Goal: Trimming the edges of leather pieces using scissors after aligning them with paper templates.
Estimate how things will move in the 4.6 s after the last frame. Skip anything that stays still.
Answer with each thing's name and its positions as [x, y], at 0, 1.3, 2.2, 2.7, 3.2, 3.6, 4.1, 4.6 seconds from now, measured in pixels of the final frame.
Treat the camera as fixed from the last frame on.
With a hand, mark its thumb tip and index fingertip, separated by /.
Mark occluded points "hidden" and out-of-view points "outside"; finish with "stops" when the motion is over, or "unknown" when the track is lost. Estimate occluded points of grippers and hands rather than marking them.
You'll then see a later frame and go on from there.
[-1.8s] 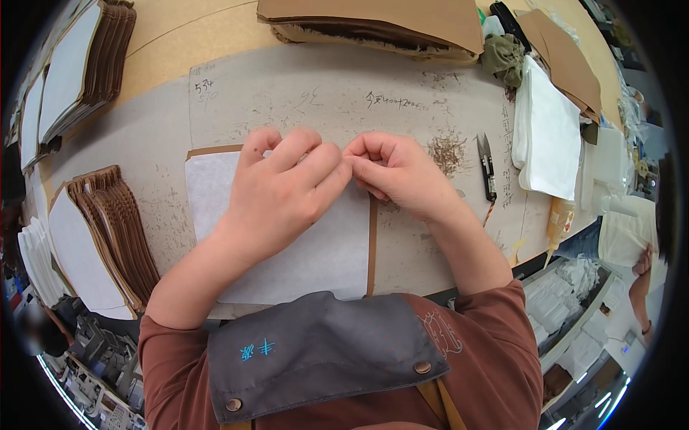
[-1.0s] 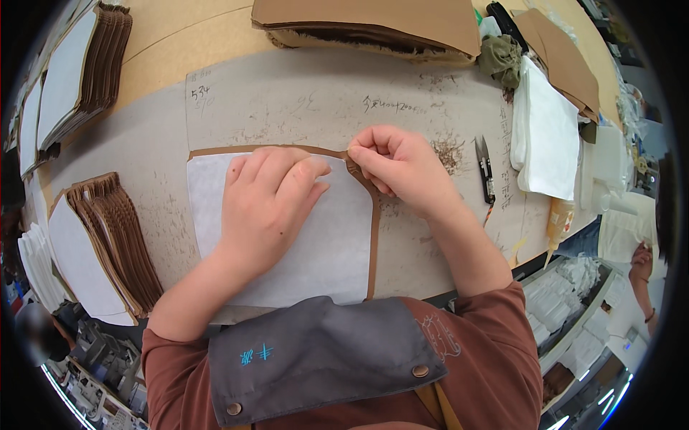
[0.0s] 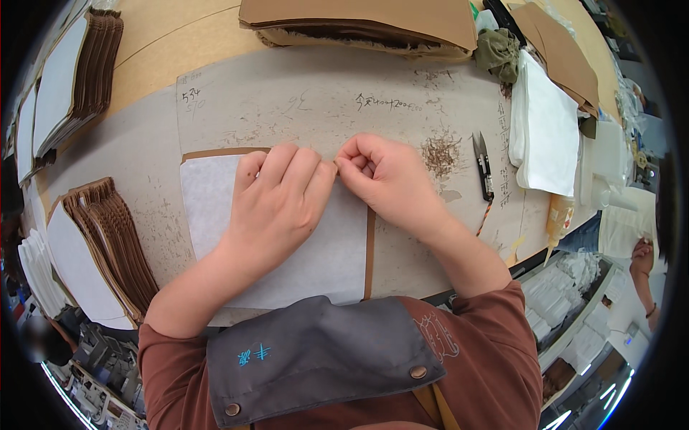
brown leather panel with white lining: [277, 230] [284, 220] stops
left hand: [315, 181]/[318, 179] [331, 154]/[333, 150] [313, 184]/[322, 174] [318, 125]/[317, 123] [334, 134]/[341, 124] [331, 133]/[330, 119] [324, 127]/[328, 123] [323, 141]/[328, 132]
right hand: [343, 162]/[343, 163] [354, 149]/[350, 157] [348, 161]/[351, 164] [351, 153]/[363, 136] [338, 160]/[346, 149] [346, 176]/[351, 165] [337, 173]/[339, 144] [341, 164]/[348, 153]

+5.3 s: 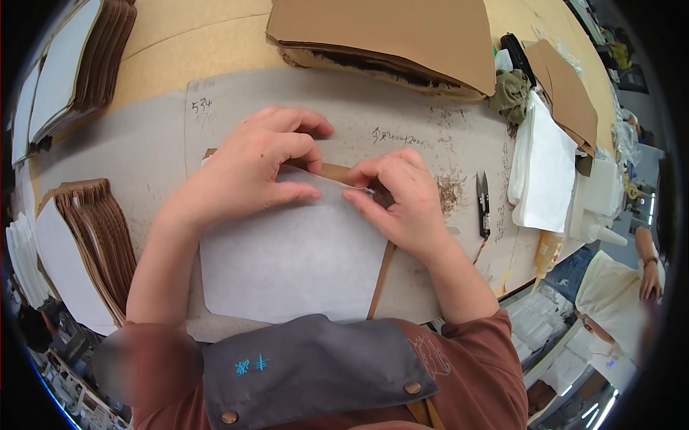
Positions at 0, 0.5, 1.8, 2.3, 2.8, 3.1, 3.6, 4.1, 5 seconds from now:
brown leather panel with white lining: [293, 243] [296, 241] [305, 244] [308, 241] stops
left hand: [310, 195]/[308, 171] [308, 177]/[297, 169] [321, 225]/[346, 198] [326, 212]/[355, 189] [329, 211]/[355, 189] [329, 208]/[358, 184] [324, 204]/[350, 185] [333, 243]/[352, 208] [341, 179]/[350, 171]
right hand: [351, 195]/[359, 179] [348, 189]/[360, 185] [391, 209]/[400, 204] [382, 208]/[391, 204] [379, 208]/[388, 204] [378, 209]/[386, 204] [377, 214]/[384, 209] [381, 211]/[386, 204] [382, 209]/[379, 193]

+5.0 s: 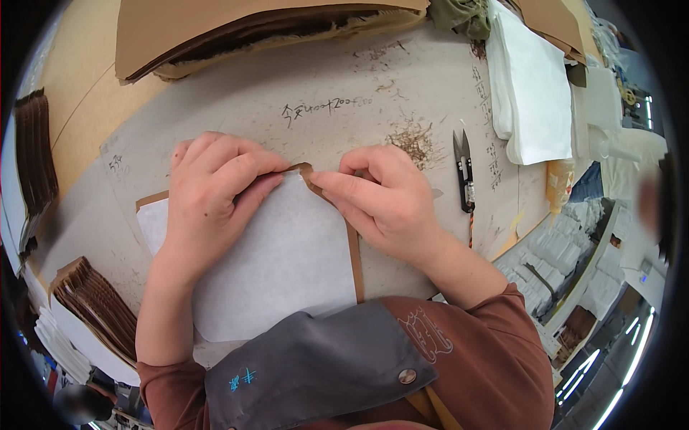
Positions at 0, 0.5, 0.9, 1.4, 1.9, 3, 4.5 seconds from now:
brown leather panel with white lining: [258, 256] [263, 257] [259, 256] [257, 256] [258, 254] [255, 254] [195, 298]
left hand: [272, 178]/[275, 167] [262, 204]/[286, 170] [264, 207]/[286, 172] [247, 206]/[267, 176] [249, 206]/[267, 176] [243, 218]/[249, 182] [146, 358]/[137, 339]
right hand: [334, 194]/[319, 180] [333, 194]/[323, 178] [331, 197]/[312, 177] [336, 198]/[315, 176] [337, 193]/[324, 166] [335, 208]/[312, 186] [304, 233]/[289, 185]

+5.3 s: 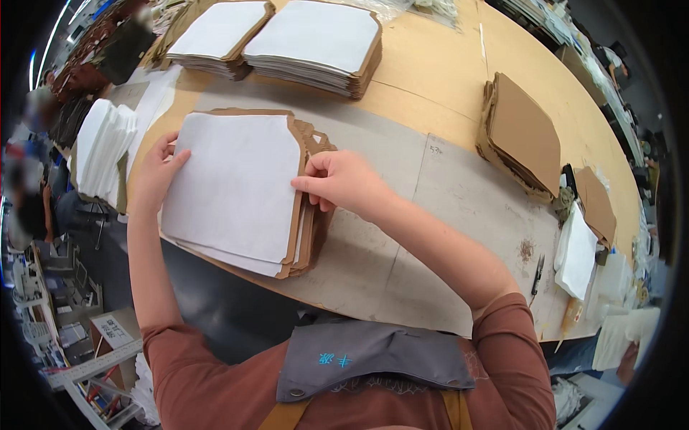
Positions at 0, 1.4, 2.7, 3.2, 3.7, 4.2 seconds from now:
brown leather panel with white lining: [235, 185] [246, 190] [254, 194] [250, 198] [249, 193] [187, 143]
left hand: [185, 151]/[180, 135] [213, 105]/[219, 90] [254, 265]/[257, 213] [240, 253]/[251, 240] [240, 250]/[252, 231] [192, 217]/[186, 190]
right hand: [297, 176]/[307, 186] [312, 133]/[319, 139] [308, 255]/[293, 231] [364, 232]/[360, 223] [367, 241]/[364, 235] [369, 237]/[366, 233]

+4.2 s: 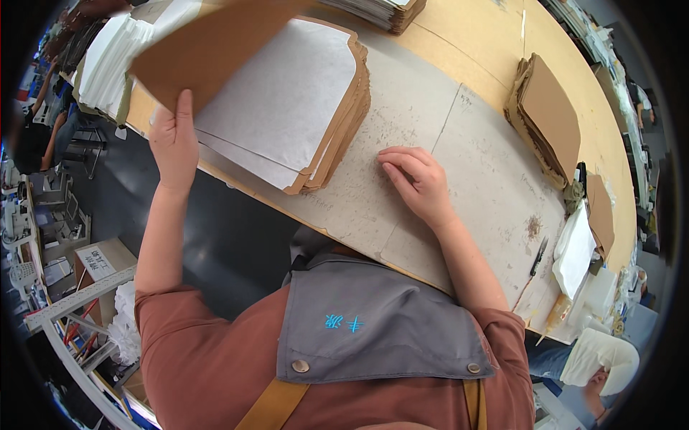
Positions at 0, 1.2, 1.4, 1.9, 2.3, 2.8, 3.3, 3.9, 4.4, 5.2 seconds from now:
brown leather panel with white lining: [210, 45] [277, 91] [278, 84] [270, 102] [272, 97] [215, 88] [285, 89] [274, 90] stops
left hand: [199, 121]/[199, 91] [227, 150]/[267, 119] [234, 141]/[277, 113] [239, 151]/[263, 131] [245, 173]/[263, 141] [170, 152]/[172, 126] [265, 154]/[275, 136] [207, 128]/[200, 100] [206, 9]/[237, 18] [210, 9]/outside
right hand: [387, 167]/[385, 161] [385, 167]/[384, 163] [385, 167]/[384, 163] [385, 166]/[384, 162] [383, 172]/[383, 167] [383, 179]/[382, 175] [387, 184]/[385, 179] [389, 177]/[386, 173] [368, 129]/[387, 76] [506, 303]/[483, 233]

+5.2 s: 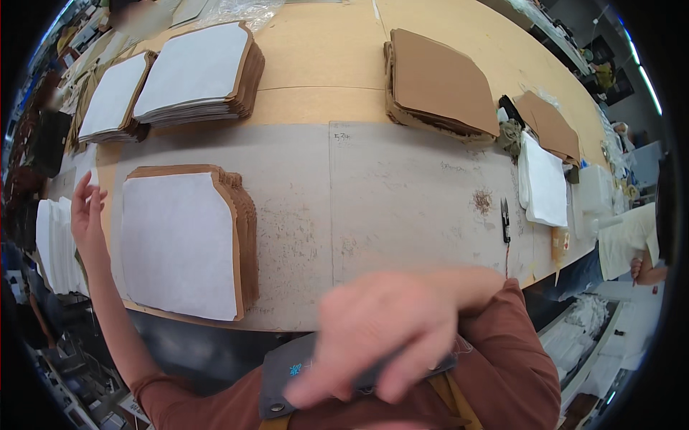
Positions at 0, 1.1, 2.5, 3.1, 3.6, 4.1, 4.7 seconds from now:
plain brown leather panel: [441, 81] [441, 81] [441, 81] [437, 70] [437, 75] [442, 69] [378, 234]
left hand: [98, 194]/[94, 176] [214, 223]/[193, 183] [256, 250]/[249, 208] [351, 282]/[370, 264] [356, 286]/[368, 271] [363, 285]/[375, 272] [108, 221]/[109, 202]
right hand: [375, 396]/[292, 376] [435, 323]/[429, 322] [456, 113]/[453, 102] [457, 107]/[458, 105] [445, 112]/[447, 106] [469, 97]/[474, 96] [338, 282]/[317, 218]

